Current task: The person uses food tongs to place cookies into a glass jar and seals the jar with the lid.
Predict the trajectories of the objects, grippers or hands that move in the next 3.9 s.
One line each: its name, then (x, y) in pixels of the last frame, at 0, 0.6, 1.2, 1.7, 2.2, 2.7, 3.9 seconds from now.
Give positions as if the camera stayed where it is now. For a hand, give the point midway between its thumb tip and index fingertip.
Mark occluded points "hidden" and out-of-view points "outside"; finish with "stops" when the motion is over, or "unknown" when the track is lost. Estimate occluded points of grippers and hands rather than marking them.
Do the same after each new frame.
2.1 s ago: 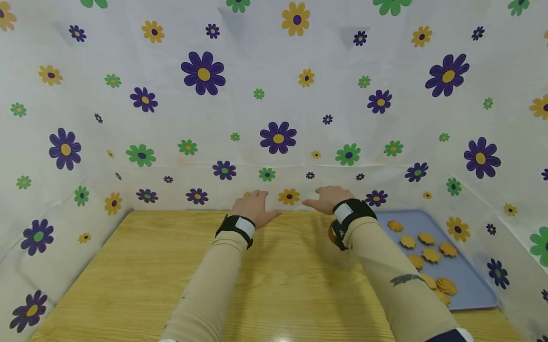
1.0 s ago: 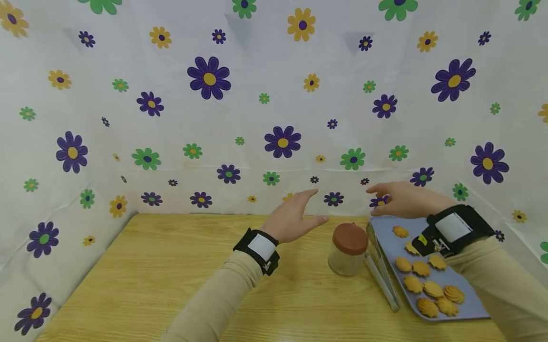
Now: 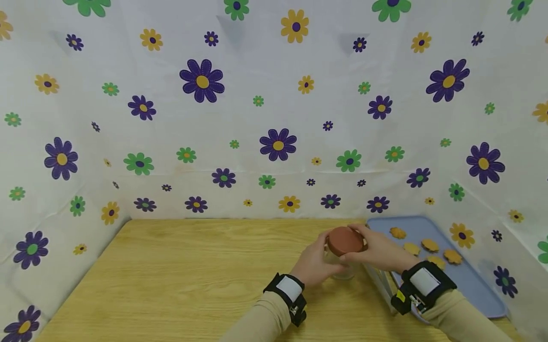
clear glass jar: (342, 259) (313, 287) (295, 314) (294, 320) (293, 319) (293, 319) (294, 311)
red-brown jar lid: (345, 240) (316, 269) (297, 293) (297, 295) (296, 295) (296, 293) (339, 314)
left hand: (329, 242) (310, 270) (298, 294) (299, 297) (297, 296) (296, 296) (290, 297)
right hand: (331, 236) (299, 266) (281, 292) (274, 292) (273, 292) (278, 290) (319, 305)

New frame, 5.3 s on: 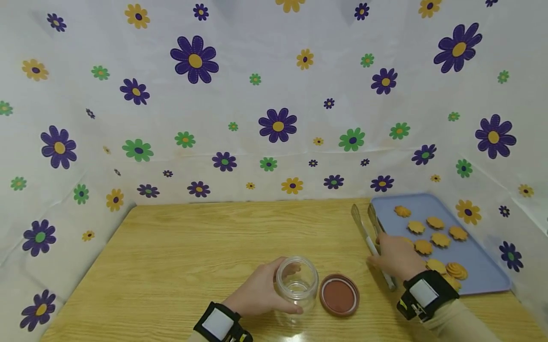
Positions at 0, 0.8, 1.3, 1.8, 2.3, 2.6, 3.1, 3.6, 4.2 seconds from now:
metal food tongs: (376, 244) (380, 211) (430, 201) (423, 218) (425, 218) (418, 207) (369, 210) (342, 272) (337, 278)
golden scalloped cookie: (402, 211) (402, 211) (402, 211) (405, 209) (409, 207) (397, 193) (332, 189) (301, 259) (294, 270)
right hand: (357, 249) (372, 216) (423, 209) (415, 223) (414, 224) (410, 213) (370, 216) (340, 270) (333, 276)

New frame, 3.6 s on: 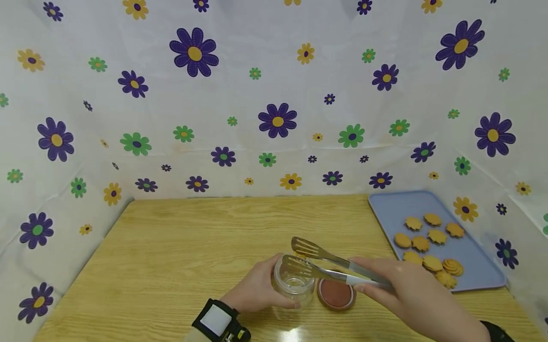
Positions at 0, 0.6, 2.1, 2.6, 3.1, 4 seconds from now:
metal food tongs: (341, 268) (336, 274) (438, 236) (438, 235) (441, 226) (348, 262)
golden scalloped cookie: (300, 255) (293, 266) hidden hidden hidden hidden
golden scalloped cookie: (413, 223) (413, 223) (413, 223) (420, 221) (420, 206) (302, 249)
right hand: (338, 266) (332, 272) (432, 242) (430, 240) (431, 233) (350, 260)

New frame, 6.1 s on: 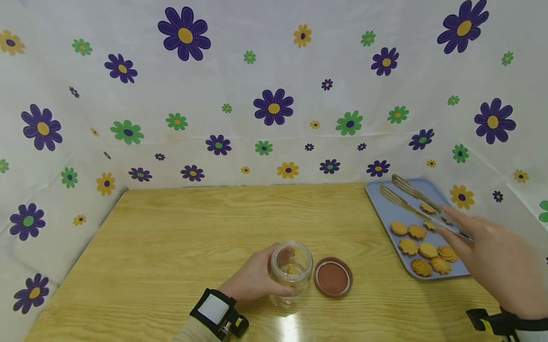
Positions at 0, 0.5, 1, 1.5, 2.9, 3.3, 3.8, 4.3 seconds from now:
metal food tongs: (426, 208) (426, 238) (426, 239) (430, 237) (361, 218) (333, 256) stops
golden round cookie: (399, 228) (399, 228) (403, 226) (409, 223) (309, 194) (289, 243) (293, 245) (295, 261)
right hand: (421, 218) (422, 243) (421, 244) (426, 243) (364, 226) (336, 254) stops

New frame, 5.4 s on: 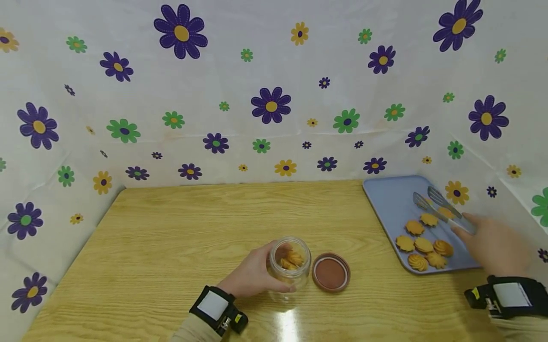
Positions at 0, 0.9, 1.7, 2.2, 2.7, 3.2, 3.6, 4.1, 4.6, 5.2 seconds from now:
metal food tongs: (446, 212) (444, 212) (451, 207) (439, 191) (380, 200) (344, 250) (339, 255) (350, 243) (475, 190) (470, 230)
golden fluted cookie: (427, 202) (430, 199) (436, 193) (413, 174) (335, 182) (301, 242) (296, 248) hidden hidden hidden
right hand: (438, 219) (436, 220) (441, 216) (431, 201) (379, 211) (344, 250) (338, 254) (352, 243) (473, 197) (467, 235)

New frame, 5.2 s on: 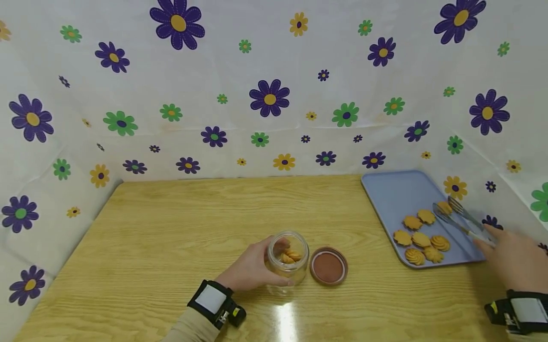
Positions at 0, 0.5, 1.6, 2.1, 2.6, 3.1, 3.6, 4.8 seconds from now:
metal food tongs: (467, 225) (468, 224) (421, 185) (364, 214) (349, 229) (341, 242) (339, 244) (326, 256)
golden flower-shaped cookie: (444, 208) (451, 207) (383, 153) (310, 210) (309, 238) (309, 238) (311, 237) (286, 243)
right hand: (464, 230) (462, 232) (415, 195) (364, 223) (347, 231) (336, 241) (334, 243) (326, 255)

